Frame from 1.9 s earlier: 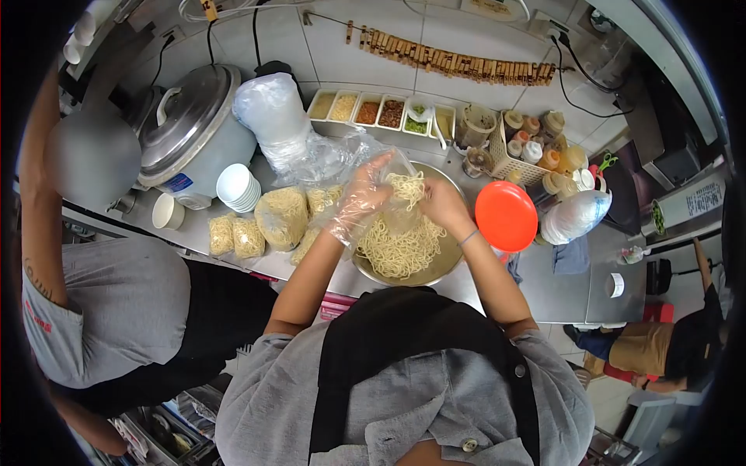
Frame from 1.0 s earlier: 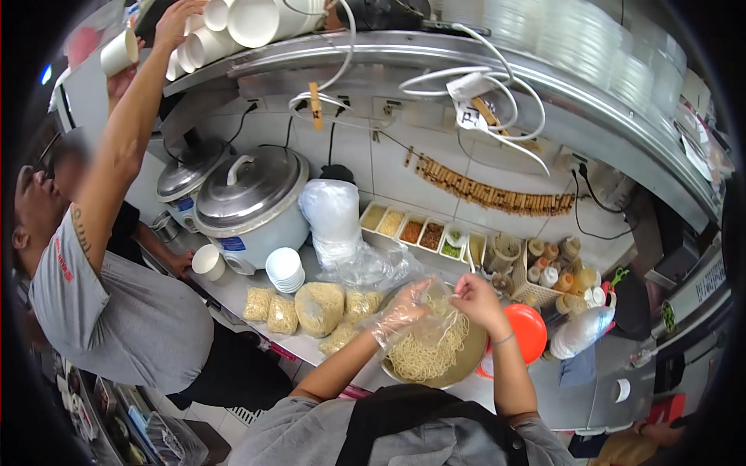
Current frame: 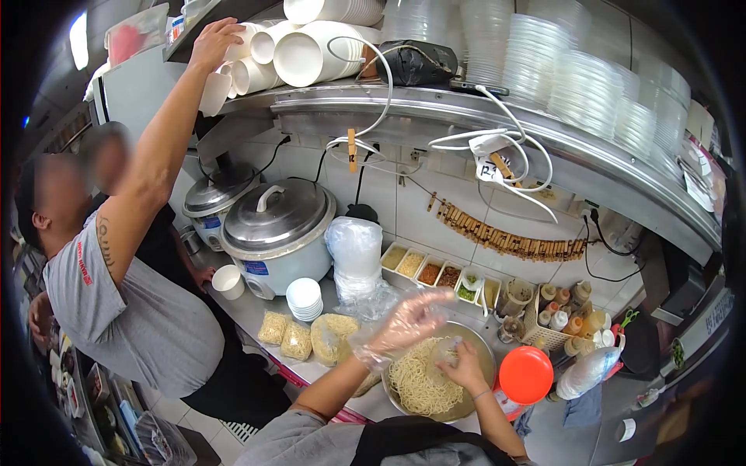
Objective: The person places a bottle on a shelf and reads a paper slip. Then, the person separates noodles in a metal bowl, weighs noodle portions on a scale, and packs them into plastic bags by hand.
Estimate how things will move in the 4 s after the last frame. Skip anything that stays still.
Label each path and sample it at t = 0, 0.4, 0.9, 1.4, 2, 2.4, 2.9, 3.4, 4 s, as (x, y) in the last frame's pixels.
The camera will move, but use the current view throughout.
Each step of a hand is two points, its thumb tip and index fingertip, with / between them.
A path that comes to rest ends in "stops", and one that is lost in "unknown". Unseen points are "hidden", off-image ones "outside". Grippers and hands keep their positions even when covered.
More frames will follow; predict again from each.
clear plastic bag of noodles: (444, 355) (444, 355) (541, 344) (536, 363) (540, 358) (533, 378) (536, 372) stops
left hand: (444, 319)/(453, 295) (435, 331)/(440, 313) (403, 350)/(407, 336) (405, 366)/(409, 356) (408, 367)/(413, 357) (406, 369)/(410, 359) (403, 370)/(404, 352) (370, 370)/(371, 358) (325, 383)/(319, 370)
right hand: (445, 358)/(454, 344) (458, 347)/(459, 340) (555, 329)/(561, 322) (543, 353)/(557, 348) (552, 356)/(562, 349) (551, 364)/(561, 362) (549, 336)/(563, 323) (443, 30)/(466, 31) (389, 66)/(382, 61)

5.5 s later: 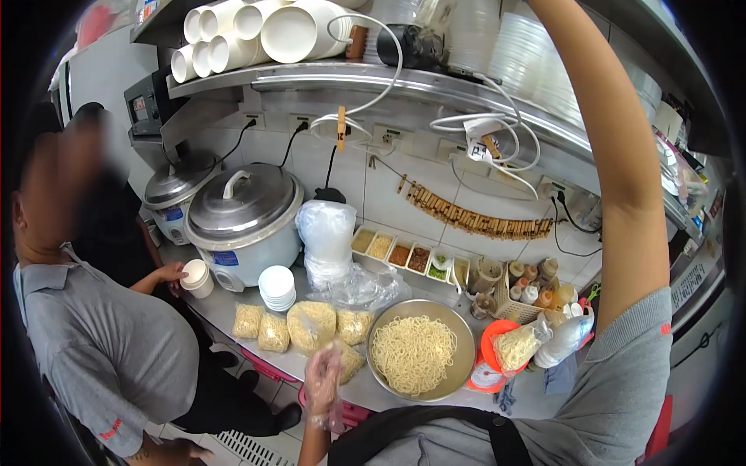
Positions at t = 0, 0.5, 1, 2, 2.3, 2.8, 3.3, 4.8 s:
beige power adapter with cord: hidden hidden (478, 139) (392, 281) (395, 247) (395, 184) (386, 145) (387, 143)

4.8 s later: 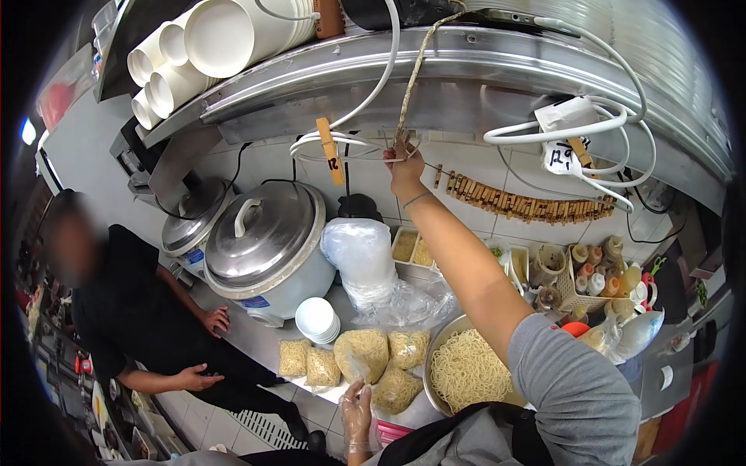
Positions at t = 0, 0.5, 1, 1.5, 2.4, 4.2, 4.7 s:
left hand: (368, 388)/(360, 380) (369, 389)/(362, 382) (368, 399)/(360, 390) (406, 376)/(397, 362) (393, 399)/(385, 389) unknown
right hand: (398, 130)/(398, 139) (405, 123)/(403, 131) (419, 173)/(412, 176) unknown

